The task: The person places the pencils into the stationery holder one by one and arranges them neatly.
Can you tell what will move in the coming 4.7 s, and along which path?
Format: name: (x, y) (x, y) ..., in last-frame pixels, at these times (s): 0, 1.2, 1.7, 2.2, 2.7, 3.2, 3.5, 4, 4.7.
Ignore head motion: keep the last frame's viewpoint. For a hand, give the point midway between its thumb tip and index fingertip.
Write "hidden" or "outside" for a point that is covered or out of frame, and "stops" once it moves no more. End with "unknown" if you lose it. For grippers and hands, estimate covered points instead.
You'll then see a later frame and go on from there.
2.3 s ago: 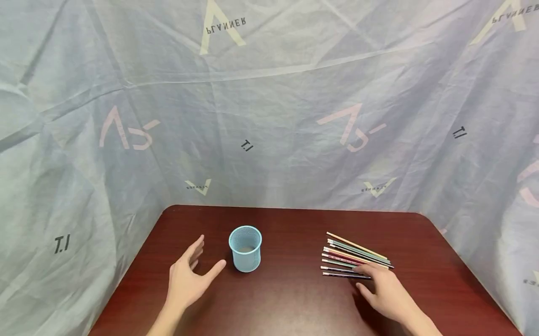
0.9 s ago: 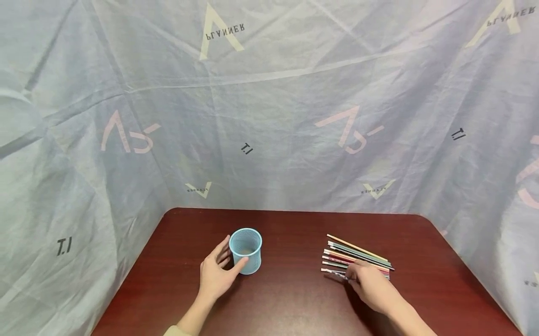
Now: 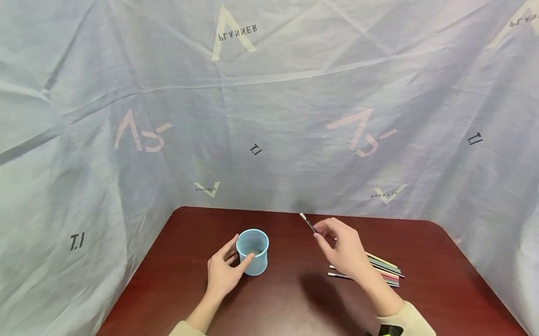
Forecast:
black pencil with white eraser: (318, 235) (266, 218) (256, 226) (253, 230) (251, 234) (250, 235) (248, 235) stops
right hand: (318, 234) (269, 210) (257, 218) (252, 225) (252, 228) (249, 230) (248, 231) (278, 223) (339, 236)

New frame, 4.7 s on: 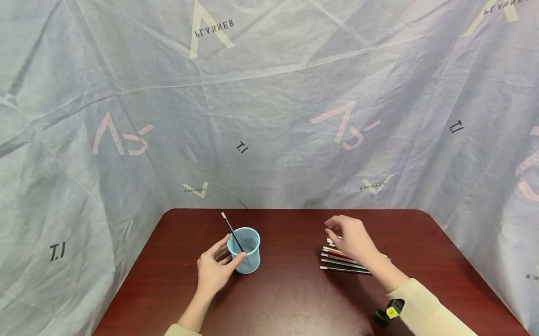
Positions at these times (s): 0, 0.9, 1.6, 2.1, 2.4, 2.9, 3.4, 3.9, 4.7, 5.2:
black pencil with white eraser: (354, 271) (354, 271) (353, 274) (351, 272) (349, 260) (343, 242) (327, 226) (311, 215) (270, 208) (249, 216)
right hand: (329, 229) (346, 259) (344, 271) (343, 271) (342, 258) (340, 239) (326, 221) (313, 205) (273, 199) (250, 205)

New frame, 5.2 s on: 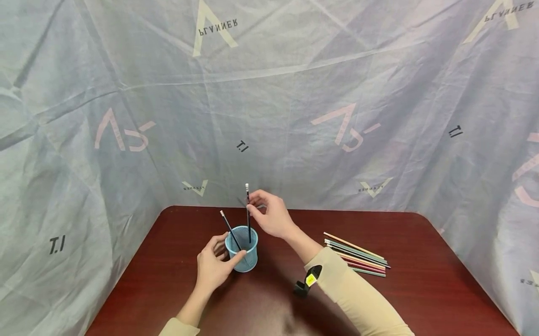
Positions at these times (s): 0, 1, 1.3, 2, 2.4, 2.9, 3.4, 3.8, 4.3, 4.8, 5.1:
black pencil with white eraser: (248, 215) (238, 233) stops
right hand: (249, 204) (237, 226) (235, 226) (235, 226) (251, 214) (297, 207) (333, 223) (355, 237) (353, 254) (347, 269) (346, 269)

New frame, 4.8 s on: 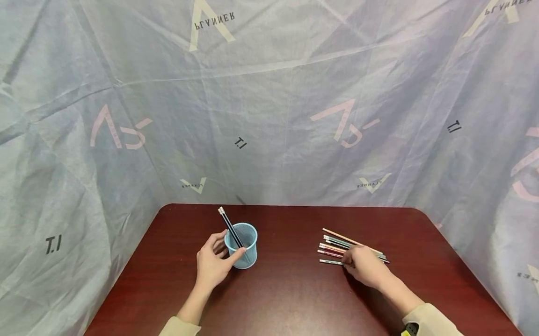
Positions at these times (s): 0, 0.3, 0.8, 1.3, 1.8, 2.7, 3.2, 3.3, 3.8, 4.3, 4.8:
green pencil with white eraser: (352, 265) (351, 265) (349, 266) (336, 233) (309, 208) (253, 206) (240, 221) (239, 222) (237, 228) stops
right hand: (346, 265) (346, 265) (346, 267) (336, 232) (310, 205) (258, 202) (242, 217) (241, 219) (238, 225) (236, 226) (258, 210)

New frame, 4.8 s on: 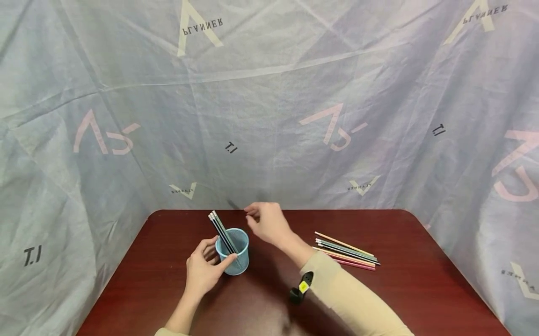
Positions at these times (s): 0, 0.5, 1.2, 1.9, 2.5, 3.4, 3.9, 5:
red pencil with white eraser: (344, 262) (344, 262) (344, 262) (344, 262) (339, 263) (312, 219) (285, 212) (241, 212)
right hand: (249, 214) (298, 210) (328, 238) (330, 260) (329, 258) (309, 212) (286, 199) (244, 201)

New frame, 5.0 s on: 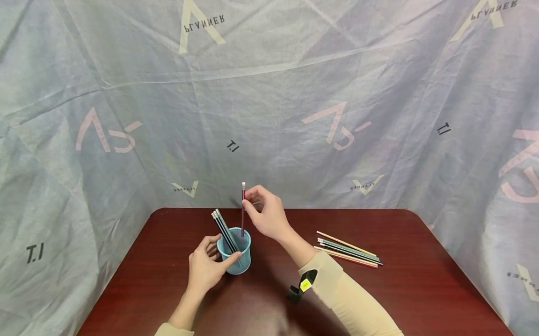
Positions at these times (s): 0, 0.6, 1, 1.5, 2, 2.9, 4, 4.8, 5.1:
red pencil with white eraser: (243, 211) (237, 226) (235, 230) (232, 232) stops
right hand: (246, 200) (237, 217) (232, 222) (229, 223) (232, 216) (280, 210) (334, 235) (338, 257) (337, 259)

